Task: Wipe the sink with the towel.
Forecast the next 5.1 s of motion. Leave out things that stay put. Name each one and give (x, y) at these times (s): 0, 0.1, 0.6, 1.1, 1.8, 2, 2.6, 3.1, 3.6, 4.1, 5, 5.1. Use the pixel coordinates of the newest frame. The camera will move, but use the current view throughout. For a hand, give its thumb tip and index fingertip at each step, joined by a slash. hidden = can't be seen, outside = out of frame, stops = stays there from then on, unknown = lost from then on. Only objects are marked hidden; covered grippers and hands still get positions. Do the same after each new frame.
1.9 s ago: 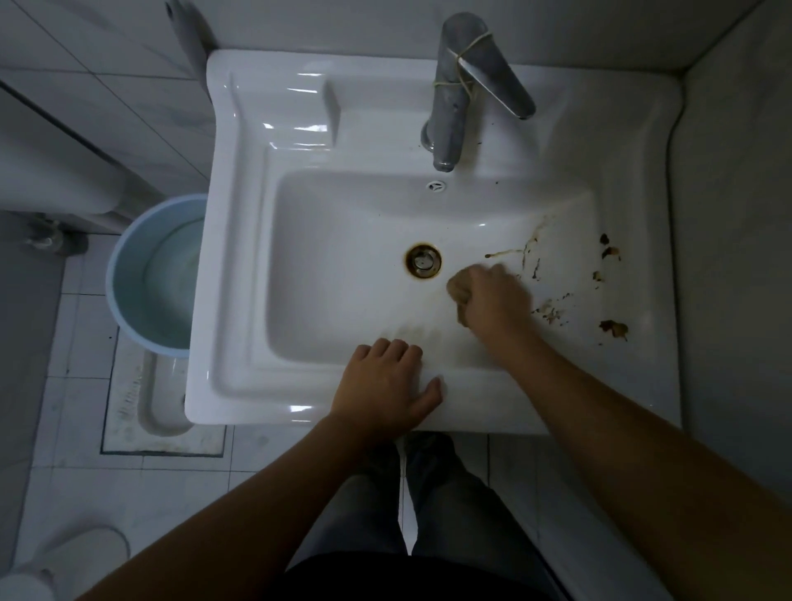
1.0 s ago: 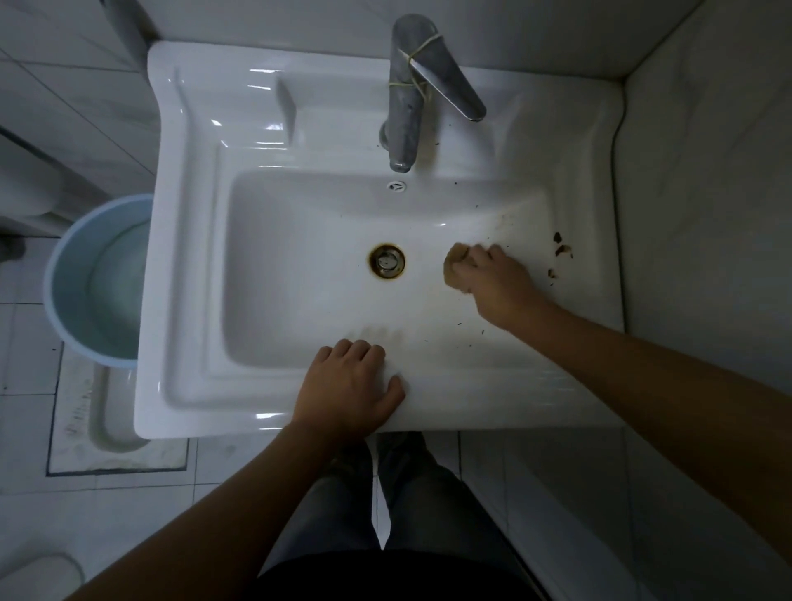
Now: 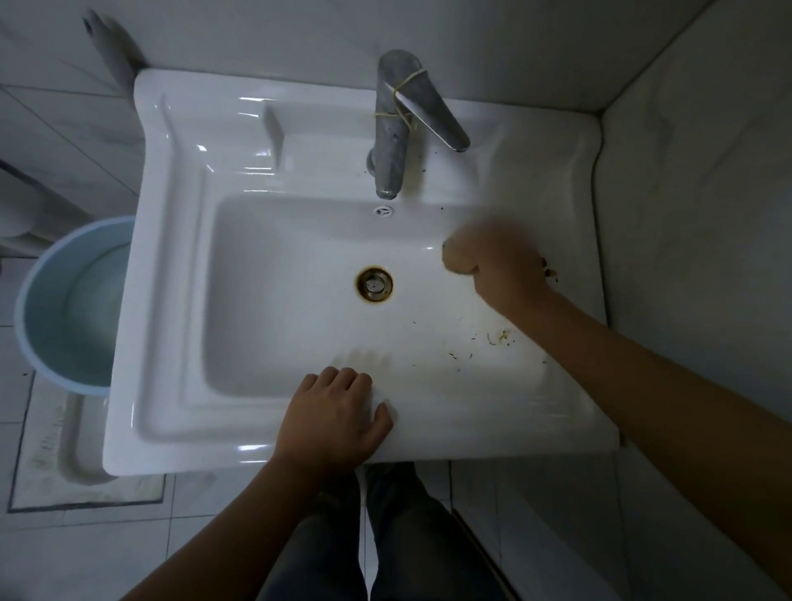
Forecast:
brown towel: (460, 254) (476, 244) (437, 309) (424, 175) (427, 173) (424, 173) (448, 230) (543, 234) (536, 332) (523, 243) (530, 287) (529, 324)
right hand: (490, 271)/(464, 241) (505, 266)/(482, 236) (452, 323)/(439, 295) (424, 204)/(427, 161) (416, 181)/(423, 161) (430, 197)/(438, 150) (458, 258)/(453, 211) (543, 246)/(543, 233) (529, 365)/(541, 329) (528, 260)/(532, 235) (534, 301)/(540, 271) (530, 341)/(540, 309)

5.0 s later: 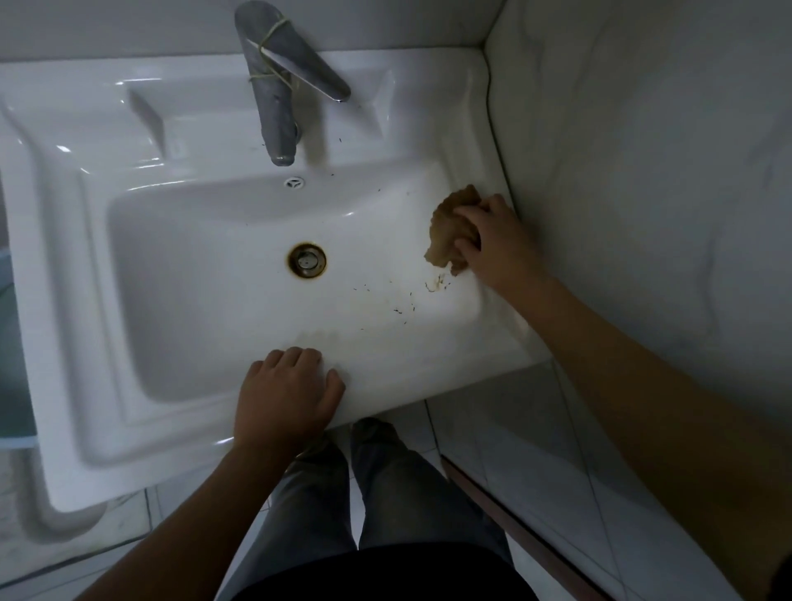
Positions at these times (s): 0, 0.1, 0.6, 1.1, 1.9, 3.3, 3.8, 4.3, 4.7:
brown towel: (452, 228) (458, 263) (407, 258) (398, 321) (375, 309) (380, 310) (393, 182) (367, 321) (398, 187)
right hand: (458, 241)/(458, 211) (462, 278)/(465, 247) (427, 278)/(418, 243) (401, 320)/(404, 320) (379, 320)/(375, 299) (388, 312)/(374, 303) (410, 201)/(397, 204) (362, 319)/(355, 317) (402, 196)/(401, 170)

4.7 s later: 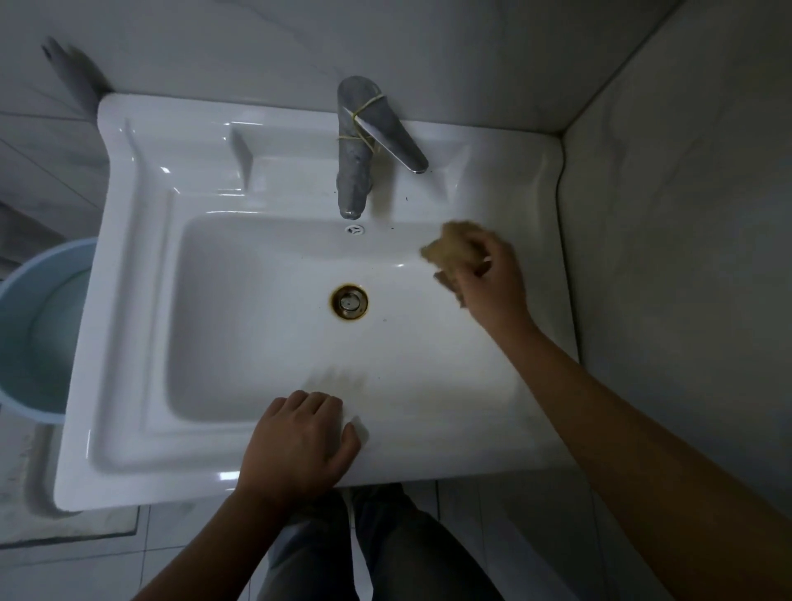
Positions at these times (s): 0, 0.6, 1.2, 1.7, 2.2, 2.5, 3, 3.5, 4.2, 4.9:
brown towel: (454, 253) (321, 239) (498, 229) (480, 361) (451, 271) (381, 357) (364, 316) (404, 259) (370, 244) (353, 340)
left hand: (358, 422)/(339, 426) (356, 422)/(339, 423) (356, 425)/(337, 425) (355, 424)/(335, 423) (355, 420)/(334, 423) (358, 419)/(340, 417) (355, 412)/(333, 427) (355, 414)/(334, 423) (356, 421)/(335, 423) (340, 420)/(326, 406)
right hand: (456, 262)/(460, 237) (336, 265)/(333, 229) (502, 233)/(502, 218) (479, 366)/(483, 350) (458, 303)/(463, 262) (395, 378)/(385, 341) (370, 332)/(371, 308) (413, 262)/(413, 238) (382, 249)/(372, 233) (359, 347)/(360, 323)

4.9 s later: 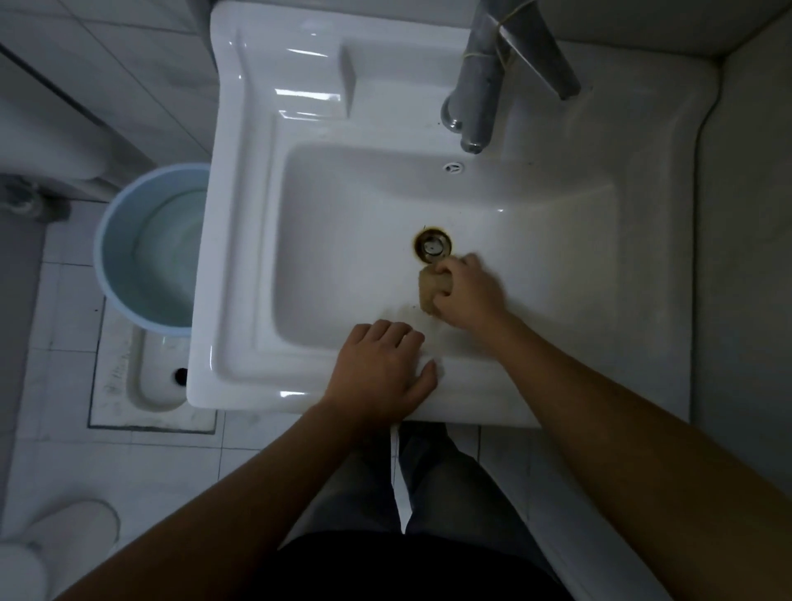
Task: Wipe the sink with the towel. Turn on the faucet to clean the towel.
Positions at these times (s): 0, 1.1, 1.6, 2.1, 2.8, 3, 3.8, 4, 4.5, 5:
brown towel: (434, 286) (463, 218) (412, 248) (503, 290) (520, 258) (514, 236) (525, 221) (522, 230) (521, 232) (474, 225)
chrome faucet lever: (540, 47) (540, 47) (540, 47) (540, 47) (540, 47) (540, 47) (542, 62) (541, 66) (545, 32) (534, 26)
left hand: (433, 362)/(414, 347) (350, 346)/(337, 352) (353, 344)/(339, 351) (354, 350)/(337, 356) (363, 352)/(342, 360) (361, 350)/(343, 355) (570, 78)/(532, 38) (563, 102)/(526, 46) (578, 46)/(529, 16) (446, 84)/(423, 58)
right hand: (441, 294)/(442, 270) (467, 228)/(466, 213) (426, 252)/(410, 237) (517, 284)/(510, 262) (537, 249)/(535, 221) (527, 221)/(527, 196) (539, 205)/(537, 183) (535, 215)/(532, 194) (535, 221)/(531, 197) (485, 216)/(482, 202)

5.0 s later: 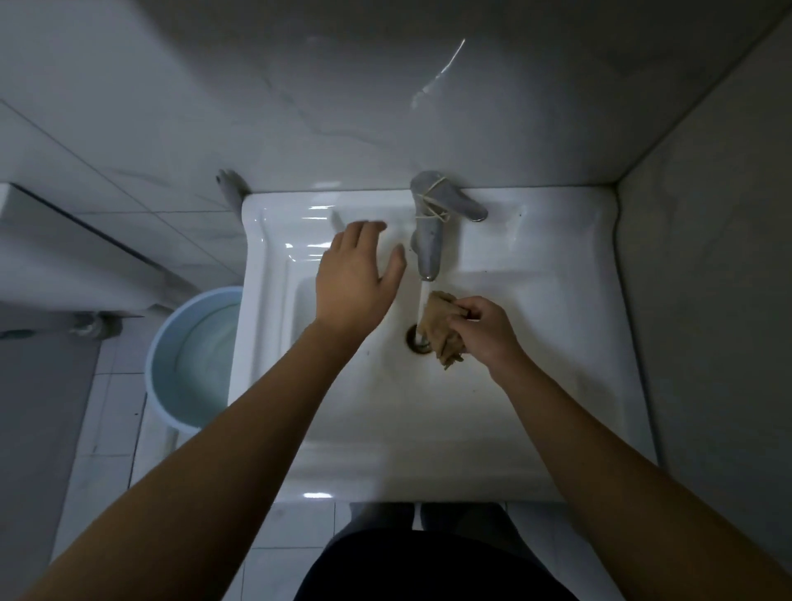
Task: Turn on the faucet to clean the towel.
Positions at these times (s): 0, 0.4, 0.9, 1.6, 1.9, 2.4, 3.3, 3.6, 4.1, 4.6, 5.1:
brown towel: (443, 327) (421, 327) (412, 323) (421, 320) (409, 323) (421, 339) (412, 316) (419, 327) (417, 331) (434, 314) (424, 321)
left hand: (397, 248)/(383, 229) (425, 331)/(412, 321) (401, 297)/(415, 311) (414, 295)/(419, 309) (389, 317)/(400, 312) (386, 295)/(400, 298) (396, 299)/(412, 309) (406, 309)/(408, 329) (397, 323)/(414, 313) (414, 302)/(406, 304) (415, 291)/(422, 296)
right hand: (450, 319)/(447, 308) (429, 317)/(429, 313) (414, 322)/(413, 319) (437, 282)/(420, 291) (432, 306)/(427, 308) (438, 313)/(440, 335) (421, 305)/(415, 303) (423, 321)/(422, 307) (443, 295)/(438, 303) (444, 289)/(429, 297) (434, 302)/(415, 304)

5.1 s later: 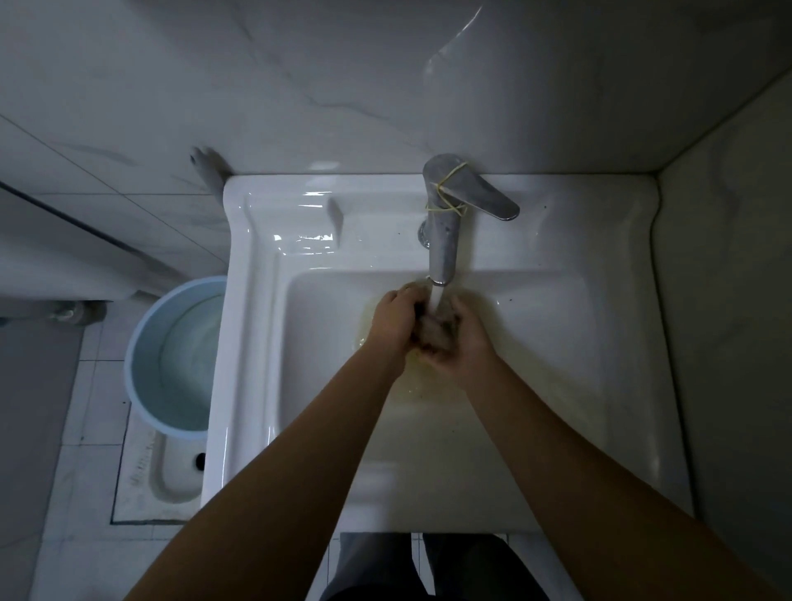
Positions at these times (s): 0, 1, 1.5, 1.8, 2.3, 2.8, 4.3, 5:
brown towel: (433, 326) (429, 342) (425, 336) (428, 335) (437, 325) (446, 326) (428, 331) (427, 328)
left hand: (425, 294)/(431, 297) (416, 288)/(428, 309) (414, 303)/(427, 327) (409, 329)/(417, 326) (427, 315)/(422, 319) (440, 289)/(447, 301) (418, 313)/(422, 312) (420, 291)/(434, 310)
right hand: (444, 304)/(422, 306) (436, 299)/(419, 319) (441, 309)/(429, 322) (445, 316)/(439, 315) (456, 300)/(453, 302) (433, 280)/(413, 299) (445, 312)/(442, 304) (434, 302)/(431, 309)

